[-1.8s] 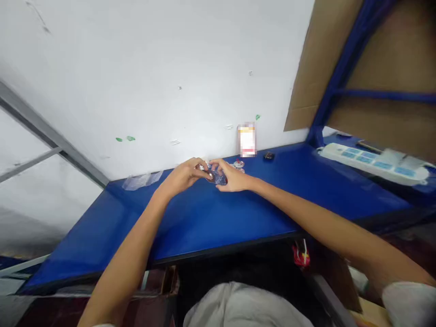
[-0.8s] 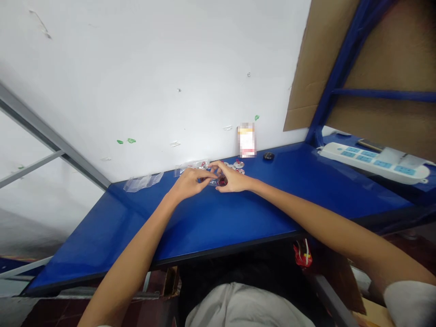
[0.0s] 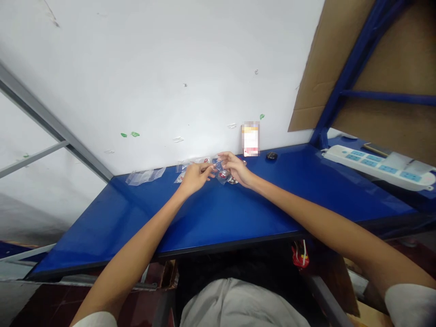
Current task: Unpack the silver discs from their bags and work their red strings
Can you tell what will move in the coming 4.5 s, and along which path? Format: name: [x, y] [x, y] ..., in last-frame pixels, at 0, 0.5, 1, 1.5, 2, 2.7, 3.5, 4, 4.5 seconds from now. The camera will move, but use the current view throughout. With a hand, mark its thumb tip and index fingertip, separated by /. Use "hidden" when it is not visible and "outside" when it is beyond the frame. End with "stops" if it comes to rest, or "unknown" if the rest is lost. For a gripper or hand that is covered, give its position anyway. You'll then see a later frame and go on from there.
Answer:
clear zip bag with round badges: [221, 172] [219, 175] [213, 173] [214, 175] [217, 178] [215, 178] [216, 174] [217, 175] [184, 172]
left hand: [217, 166]/[217, 170] [215, 168]/[213, 165] [204, 164]/[209, 164] [213, 166]/[211, 160] [211, 169]/[214, 167] [215, 171]/[213, 170] [215, 168]/[214, 168] [214, 169]/[213, 171] [184, 162]/[188, 161]
right hand: [222, 166]/[218, 156] [217, 166]/[218, 167] [219, 162]/[216, 161] [218, 167]/[218, 167] [221, 169]/[216, 167] [223, 170]/[217, 174] [216, 167]/[219, 169] [221, 166]/[218, 167] [226, 163]/[220, 161]

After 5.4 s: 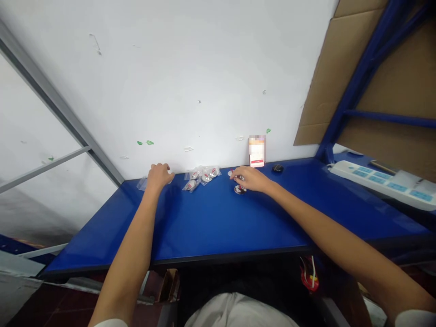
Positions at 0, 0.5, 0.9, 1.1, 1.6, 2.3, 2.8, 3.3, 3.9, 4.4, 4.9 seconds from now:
small clear zip bag: hidden hidden [173, 166] [186, 160] [196, 171] [163, 159] [225, 189] [224, 190] [224, 189] stops
round silver-backed printed badge: [240, 178] [242, 176] [242, 176] [242, 175] [241, 175] [242, 175] [241, 172] [222, 174] [215, 175] [215, 176] [212, 179]
empty clear zip bag: hidden hidden hidden [187, 163] [198, 174] [180, 179] stops
left hand: [175, 171]/[170, 170] [167, 176]/[161, 176] [167, 159]/[167, 157] [177, 156]/[180, 153] [194, 163]/[194, 162] [156, 155]/[155, 155] [225, 196]/[225, 193] [228, 180]/[225, 173] [223, 176]/[220, 175] [224, 178]/[220, 177] [219, 177]/[214, 176]
right hand: [236, 179]/[230, 180] [238, 177]/[235, 176] [239, 176]/[235, 177] [238, 174]/[235, 175] [236, 175]/[232, 175] [236, 175]/[232, 175] [237, 171]/[234, 172] [228, 170]/[227, 171] [229, 174]/[228, 174] [229, 177]/[229, 181] [228, 175]/[229, 179]

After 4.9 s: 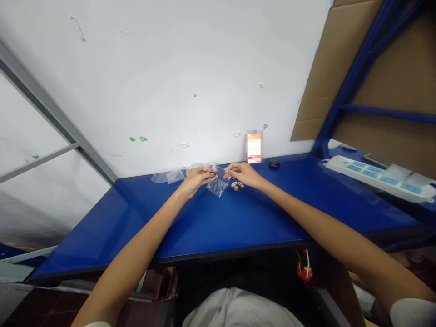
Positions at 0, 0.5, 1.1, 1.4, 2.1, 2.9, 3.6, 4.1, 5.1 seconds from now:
small clear zip bag: [219, 184] [219, 183] [220, 184] [221, 185] [221, 186] [221, 185] [229, 187] [223, 170] [224, 173]
round silver-backed printed badge: [209, 176] [208, 178] [208, 182] [208, 182] [213, 170] [210, 174] [218, 174] [218, 166] [229, 175]
left hand: [215, 174]/[211, 173] [215, 174]/[215, 174] [210, 182]/[212, 179] [207, 182]/[209, 182] [215, 173]/[214, 168] [219, 175]/[221, 174] [224, 177]/[224, 174] [217, 165]/[214, 164] [216, 165]/[219, 165]
right hand: [225, 172]/[226, 176] [226, 172]/[227, 177] [228, 174]/[228, 177] [229, 174]/[229, 177] [226, 174]/[227, 176] [228, 171]/[222, 173] [227, 169]/[221, 167] [220, 184]/[221, 157] [222, 182]/[223, 169]

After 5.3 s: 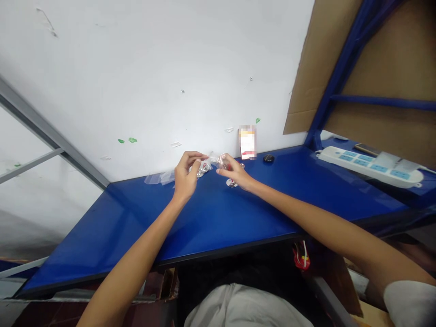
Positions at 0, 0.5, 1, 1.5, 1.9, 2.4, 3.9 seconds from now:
small clear zip bag: [219, 162] [235, 154] [231, 155] hidden hidden hidden hidden
round silver-backed printed badge: [223, 163] [237, 161] [233, 163] hidden hidden hidden hidden
round silver-backed printed badge: [232, 183] [232, 183] [221, 180] [206, 172] stops
left hand: [201, 160]/[203, 157] [224, 184]/[231, 178] [222, 182]/[227, 179] [211, 173]/[212, 170] [211, 172]/[213, 170] [211, 173]/[214, 170] [208, 168]/[212, 170]
right hand: [217, 171]/[219, 164] [237, 150]/[228, 154] [231, 154]/[226, 156] [250, 145]/[247, 132] [248, 145]/[247, 128] [250, 145]/[248, 129] [250, 147]/[248, 142]

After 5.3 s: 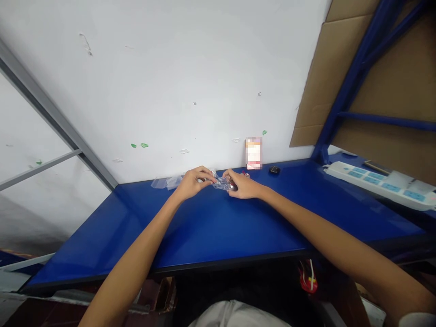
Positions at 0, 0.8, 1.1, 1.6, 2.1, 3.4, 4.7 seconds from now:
round silver-backed printed badge: [210, 180] [218, 186] [222, 186] [222, 184] [226, 184] [222, 184] [218, 187]
right hand: [230, 193]/[224, 180] [230, 195]/[221, 180] [228, 195]/[220, 179] [228, 193]/[219, 177] [226, 192]/[219, 177] [220, 193]/[217, 173] [224, 177]/[221, 178]

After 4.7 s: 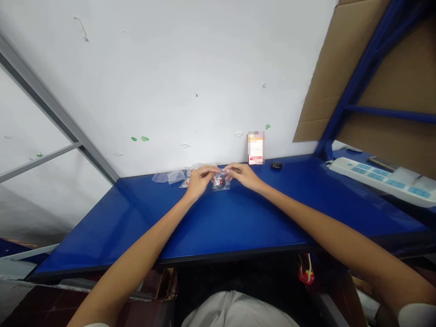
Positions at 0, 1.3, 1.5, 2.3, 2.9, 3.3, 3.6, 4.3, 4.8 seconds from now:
small clear zip bag: [221, 181] [222, 182] [225, 183] [223, 183] [225, 183] [224, 184] [223, 184] [195, 177] [193, 177]
left hand: [217, 172]/[221, 173] [218, 174]/[220, 176] [219, 179]/[222, 174] [220, 178]/[221, 178] [223, 177]/[223, 177] [223, 177]/[223, 179] [222, 176]/[220, 183] [198, 168]/[198, 167] [195, 165]/[196, 165]
right hand: [226, 171]/[222, 172] [225, 177]/[223, 175] [227, 176]/[224, 174] [225, 178]/[223, 175] [225, 177]/[223, 177] [225, 178]/[225, 180] [225, 176]/[224, 177] [237, 172]/[234, 172] [239, 173]/[236, 172]

